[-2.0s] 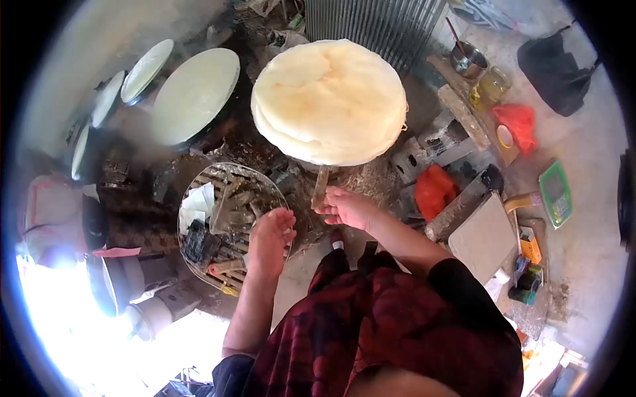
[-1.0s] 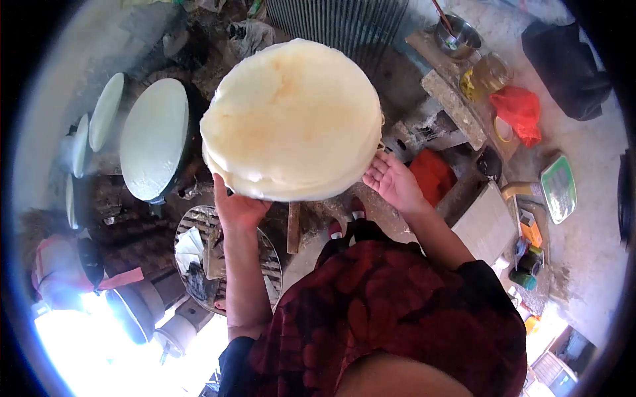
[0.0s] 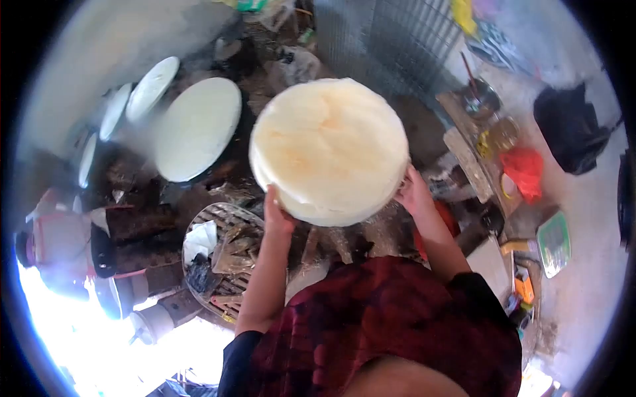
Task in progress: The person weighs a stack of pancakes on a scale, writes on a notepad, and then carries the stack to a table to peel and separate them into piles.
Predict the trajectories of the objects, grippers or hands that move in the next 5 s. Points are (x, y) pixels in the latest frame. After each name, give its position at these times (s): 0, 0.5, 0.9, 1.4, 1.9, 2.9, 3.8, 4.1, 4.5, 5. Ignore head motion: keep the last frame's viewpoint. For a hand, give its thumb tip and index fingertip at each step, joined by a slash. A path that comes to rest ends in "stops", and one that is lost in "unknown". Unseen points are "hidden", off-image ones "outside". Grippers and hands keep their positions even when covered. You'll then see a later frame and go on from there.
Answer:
left hand: (271, 185)/(287, 182) (268, 192)/(288, 189) (284, 231)/(295, 236) (277, 252)/(286, 255) (280, 257)/(286, 260) (288, 264)/(292, 265) (287, 261)/(299, 263) (284, 262)/(295, 267) (279, 266)/(290, 268) (264, 218)/(288, 222)
right hand: (412, 166)/(398, 167) (407, 244)/(400, 249) (394, 260)/(391, 264) (380, 245)/(379, 248) (364, 240)/(365, 242) (394, 257)/(394, 257) (414, 286)/(415, 284) (378, 265)/(376, 258) (317, 251)/(310, 250) (313, 239)/(306, 240)

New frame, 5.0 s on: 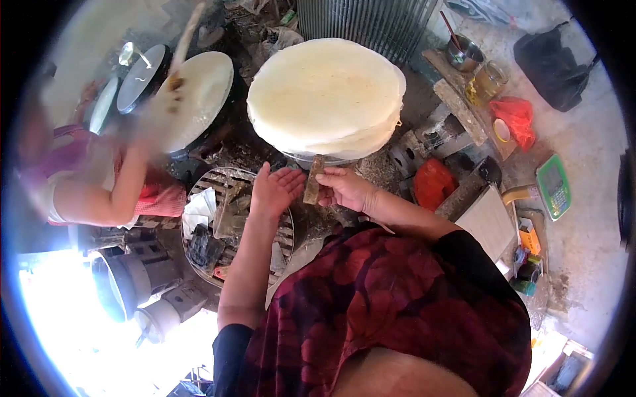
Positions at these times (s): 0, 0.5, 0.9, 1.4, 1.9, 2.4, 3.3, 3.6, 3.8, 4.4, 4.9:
stack of large round pancakes: (326, 98) (324, 97) (324, 104) (323, 107) (323, 98) (401, 157) (468, 233) stops
long flat wooden stick: (315, 178) (325, 124) stops
left hand: (266, 163)/(290, 167) (264, 116)/(291, 118) (254, 125)/(286, 127) (245, 106)/(269, 105) (261, 98)/(266, 97) (366, 119)/(366, 116) (445, 209)/(434, 210) (376, 251)/(371, 258) (364, 276)/(358, 276) (401, 278)/(396, 278) (390, 298)/(390, 293)
right hand: (319, 174)/(312, 178) (364, 158)/(353, 157) (413, 107)/(396, 109) (399, 70)/(385, 77) (384, 60)/(381, 60) (487, 176)/(482, 170) (499, 279)/(495, 278) (460, 314)/(458, 313) (454, 333)/(452, 334) (464, 321)/(464, 321) (484, 305)/(484, 305)

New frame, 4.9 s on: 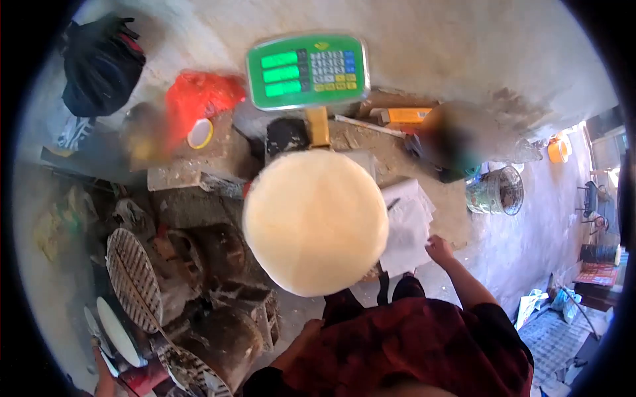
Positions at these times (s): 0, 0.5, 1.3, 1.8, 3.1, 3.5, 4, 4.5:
white paper notepad: (405, 227) (405, 227) (402, 230) (410, 220) (406, 214) stops
black pen: (392, 204) (392, 204) (425, 191) (429, 186) (420, 207) (418, 207) stops
left hand: (324, 329)/(324, 323) (396, 343)/(392, 342) (390, 272)/(378, 267) (409, 253)/(396, 248) (420, 227)/(407, 221) (420, 227)/(407, 220) unknown
right hand: (426, 247)/(430, 242) (447, 211)/(447, 209) (432, 205)/(433, 202) (434, 201)/(434, 198) (408, 213)/(407, 209) (405, 212)/(405, 209) stops

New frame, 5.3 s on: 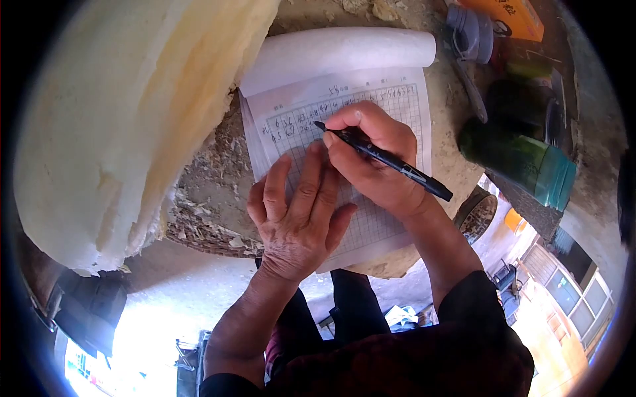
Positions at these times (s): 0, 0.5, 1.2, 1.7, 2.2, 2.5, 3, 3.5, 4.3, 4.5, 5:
white paper notepad: (338, 144) (338, 144) (337, 144) (338, 145) (337, 146) (338, 144) (338, 145) (337, 145) (342, 151) (353, 153) (382, 168)
black pen: (384, 159) (381, 163) (388, 157) (385, 156) (384, 159) (386, 159) (386, 158) (384, 156) (413, 144) (438, 133) (428, 114)
right hand: (333, 140)/(339, 127) (331, 140)/(338, 129) (336, 137)/(341, 126) (335, 135)/(341, 124) (335, 138)/(342, 129) (338, 136)/(345, 129) (337, 137)/(342, 127) (336, 136)/(342, 126) (359, 146)/(369, 143) (406, 159)/(420, 163) (425, 160)/(444, 145)

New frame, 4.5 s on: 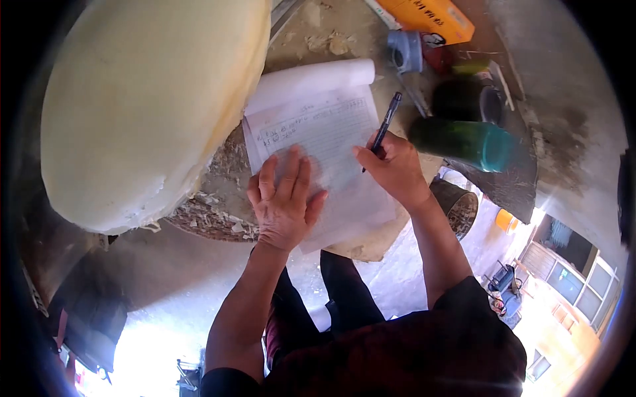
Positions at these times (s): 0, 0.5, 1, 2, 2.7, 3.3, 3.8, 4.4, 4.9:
stack of large round pancakes: (151, 109) (151, 109) (151, 109) (114, 71) (105, 70) (88, 67) outside (451, 369) (438, 383)
white paper notepad: (318, 149) (339, 157) (339, 157) (339, 157) (339, 157) (339, 157) (339, 157) (339, 157) hidden
left hand: (320, 193)/(306, 162) (315, 250)/(300, 227) (249, 319)/(241, 309) (28, 161)/(52, 156) unknown
right hand: (359, 151)/(371, 154) (379, 153)/(394, 140) (384, 209)/(399, 193) (238, 58)/(241, 73) (205, 19)/(200, 43) (154, 43)/(182, 26) outside/(471, 386) (449, 396)/(451, 389) outside

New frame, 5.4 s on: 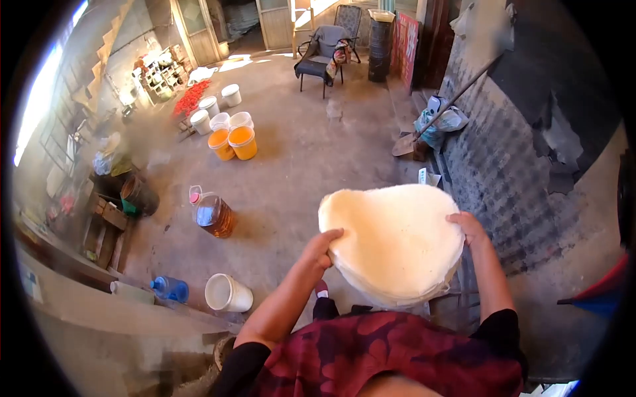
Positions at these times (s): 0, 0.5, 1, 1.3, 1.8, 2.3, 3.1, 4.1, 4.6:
stack of large round pancakes: (393, 244) (357, 136) (302, 88) (301, 70) (281, 53) (270, 44) (250, 38) (240, 32) (243, 28)
left hand: (343, 229)/(348, 229) (322, 124)/(327, 129) (279, 88)/(281, 92) (282, 69)/(284, 73) (267, 54)/(268, 57) (258, 45)/(259, 48) (241, 40)/(242, 42) (232, 33)/(233, 35) (235, 29)/(236, 31)
right hand: (449, 218)/(443, 216) (395, 121)/(392, 124) (325, 75)/(324, 78) (320, 58)/(321, 61) (296, 45)/(296, 46) (283, 37)/(283, 39) (259, 33)/(260, 34) (247, 27)/(247, 28) (249, 25)/(250, 26)

